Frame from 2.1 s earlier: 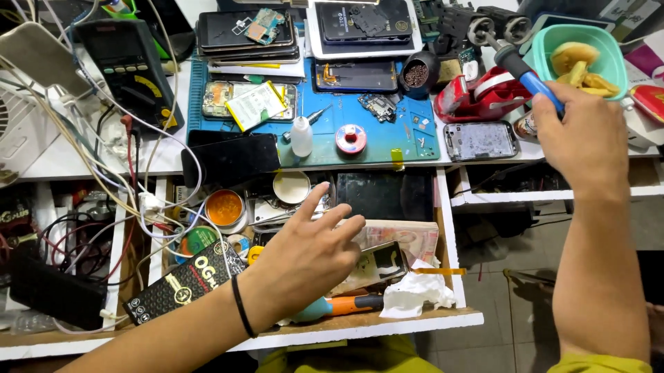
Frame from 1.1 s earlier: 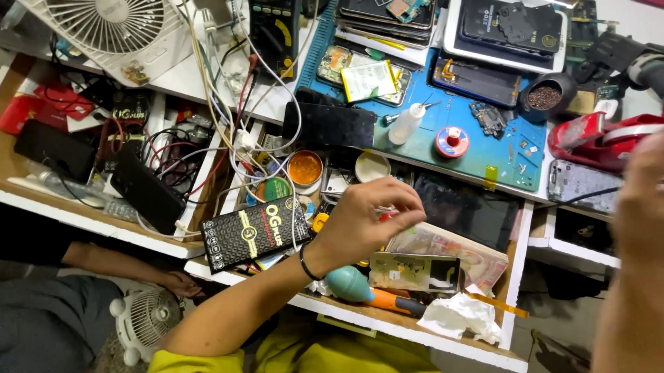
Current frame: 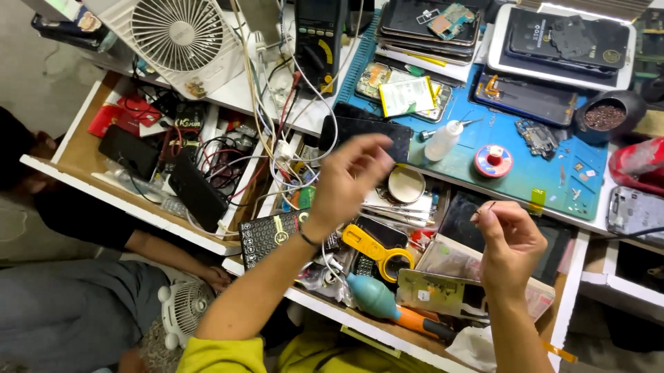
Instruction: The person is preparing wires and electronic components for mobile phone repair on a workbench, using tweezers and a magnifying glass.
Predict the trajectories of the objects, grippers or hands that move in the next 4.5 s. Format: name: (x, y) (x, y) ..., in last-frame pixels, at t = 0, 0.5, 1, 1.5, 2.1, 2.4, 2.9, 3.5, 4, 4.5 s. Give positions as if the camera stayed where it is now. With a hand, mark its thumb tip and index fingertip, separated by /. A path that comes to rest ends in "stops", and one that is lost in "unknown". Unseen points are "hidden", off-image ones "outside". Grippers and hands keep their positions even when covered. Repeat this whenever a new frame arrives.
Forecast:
short thin black wire: (486, 208) (495, 214) (511, 215) (517, 216) (520, 214) (522, 214) (522, 216) stops
left hand: (391, 160)/(390, 143) (315, 49)/(305, 65) (310, 42)/(304, 60) (302, 57)/(303, 29) (297, 57)/(295, 26) (295, 64)/(293, 47) (317, 53)/(306, 66) (314, 50)/(306, 69) (314, 56)/(308, 33) (315, 58)/(313, 32)
right hand: (483, 209)/(483, 209) (491, 217)/(494, 219) (506, 216)/(509, 219) (512, 218)/(517, 220) (516, 218)/(520, 220) (516, 218)/(521, 220) (518, 218)/(522, 220) (521, 219)/(524, 222) stops

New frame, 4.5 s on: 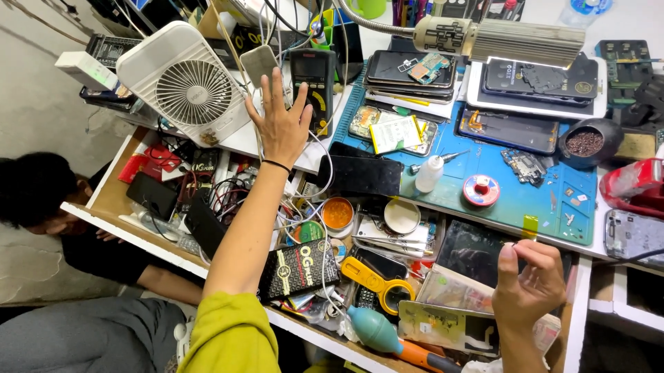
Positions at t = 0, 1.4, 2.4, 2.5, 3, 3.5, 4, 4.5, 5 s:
short thin black wire: (514, 245) (521, 242) (530, 235) (528, 236) (522, 238) (526, 238) stops
left hand: (309, 106)/(306, 85) (273, 223)/(268, 214) (226, 180)/(227, 185) (235, 204)/(237, 203) (233, 189)/(246, 185) (254, 226)/(259, 194) (263, 206)/(294, 199) (254, 235)/(271, 223) (293, 202)/(289, 193)
right hand: (511, 247)/(515, 248) (514, 247)/(521, 255) (523, 238)/(526, 243) stops

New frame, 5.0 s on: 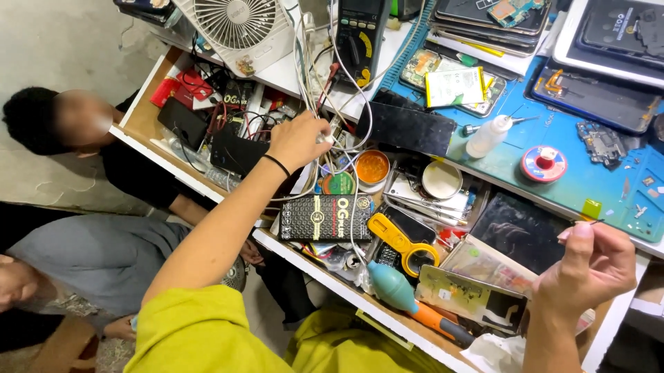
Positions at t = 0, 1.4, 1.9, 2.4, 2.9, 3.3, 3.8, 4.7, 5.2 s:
short thin black wire: (591, 222) (592, 223) (589, 223) (587, 222) (580, 223) (579, 221) (578, 221) (571, 222) (564, 225)
white charger plug: (325, 138) (293, 124) (272, 147) stops
white USB cable: (354, 205) (354, 205) (354, 205) (342, 197) (339, 141) hidden (309, 99) hidden hidden
lavender USB cable: hidden hidden hidden hidden hidden hidden (333, 154) (332, 176) (304, 168)
left hand: (328, 145)/(324, 135) (299, 121)/(316, 117) (234, 148)/(270, 154) (333, 224)/(341, 229) (306, 159)/(325, 149) (297, 141)/(305, 145) (269, 117)/(273, 123) (344, 215)/(330, 203) (299, 174)/(304, 165)
right hand: (584, 223)/(583, 231) (585, 225)/(588, 231) (583, 225)/(578, 237) (582, 224)/(582, 235) (575, 224)/(576, 232) (571, 223)/(573, 230) (571, 223)/(571, 231) (565, 224)/(568, 234) (561, 226)/(562, 236)

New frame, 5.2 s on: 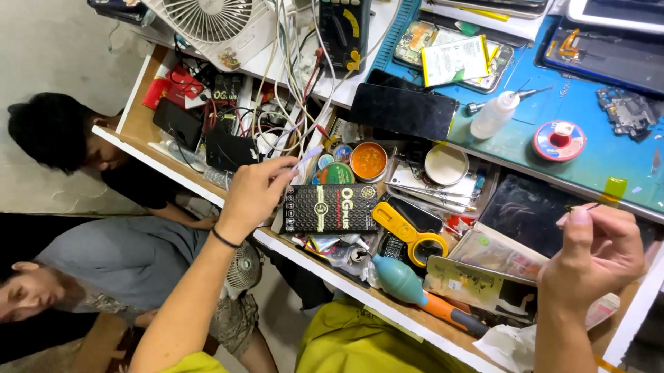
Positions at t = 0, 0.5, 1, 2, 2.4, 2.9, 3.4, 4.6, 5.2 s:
short thin black wire: (583, 207) (552, 202) (461, 223) hidden hidden hidden hidden hidden hidden
crumpled white tissue: (508, 346) (508, 346) (508, 346) (508, 346) (508, 346) outside (335, 188) (389, 211) (389, 217)
lavender USB cable: (298, 165) (298, 138) (369, 157) (413, 199) (417, 195) (412, 197) (405, 214) hidden hidden
left hand: (293, 172)/(298, 162) (293, 151)/(298, 142) (364, 172)/(366, 170) (365, 254)/(370, 255) (440, 329)/(426, 319) (541, 364)/(539, 363) (327, 169)/(326, 154) (383, 185)/(347, 206) (382, 196)/(365, 208)
right hand: (580, 209)/(581, 220) (547, 204)/(547, 211) (460, 229)/(460, 232) (404, 204)/(400, 206) (404, 200)/(401, 202) (400, 204)/(398, 206) (387, 221)/(387, 222) (366, 224)/(378, 218) (369, 228)/(380, 224)

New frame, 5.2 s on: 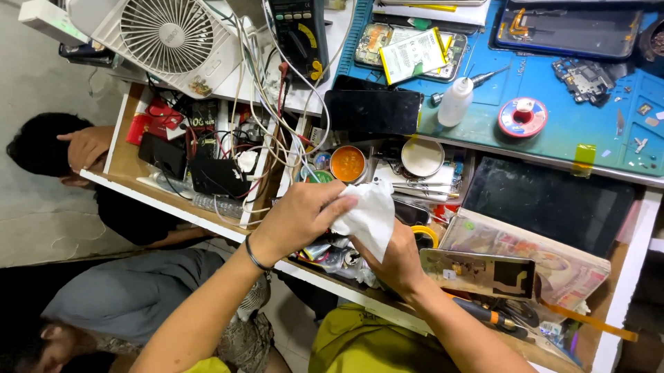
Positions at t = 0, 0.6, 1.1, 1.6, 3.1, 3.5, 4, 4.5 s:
short thin black wire: hidden hidden hidden hidden (529, 183) (549, 143) stops
crumpled white tissue: (366, 216) (318, 147) (353, 213) (275, 185) (425, 283) stops
lavender USB cable: hidden (364, 214) (366, 209) (369, 203) (332, 277) (320, 264) stops
left hand: (352, 196)/(340, 209) (293, 149)/(302, 167) (354, 201)/(354, 203) (265, 161)/(265, 188) (324, 276)/(341, 274) (412, 234)/(424, 237) (556, 120)/(567, 102) (554, 90)/(565, 92)
right hand: (350, 229)/(359, 223) (351, 230)/(350, 230) (345, 231)/(349, 231) (362, 218)/(360, 221) (525, 189)/(524, 186) (558, 152)/(559, 151) (557, 150)/(561, 141) (558, 147)/(558, 139)

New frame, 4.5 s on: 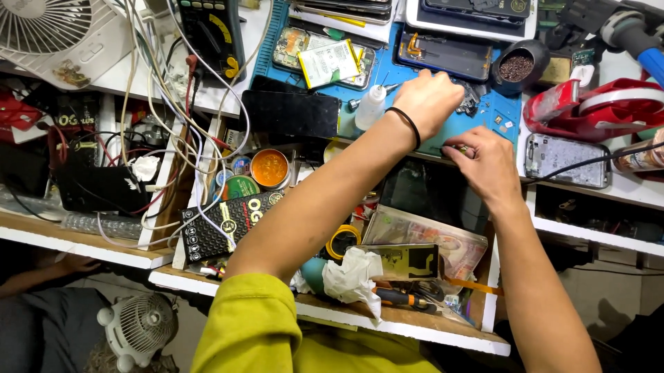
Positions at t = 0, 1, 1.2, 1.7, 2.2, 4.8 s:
short thin black wire: (443, 148) (428, 152) stops
left hand: (438, 104)/(446, 106) (324, 258)/(320, 261) (242, 242)/(244, 230) (157, 222)/(156, 207) (160, 226)/(156, 201) (223, 28)/(216, 28)
right hand: (446, 150)/(446, 143) (448, 166)/(444, 148) (455, 164)/(449, 146) (460, 155)/(451, 134) (466, 159)/(460, 137) unknown

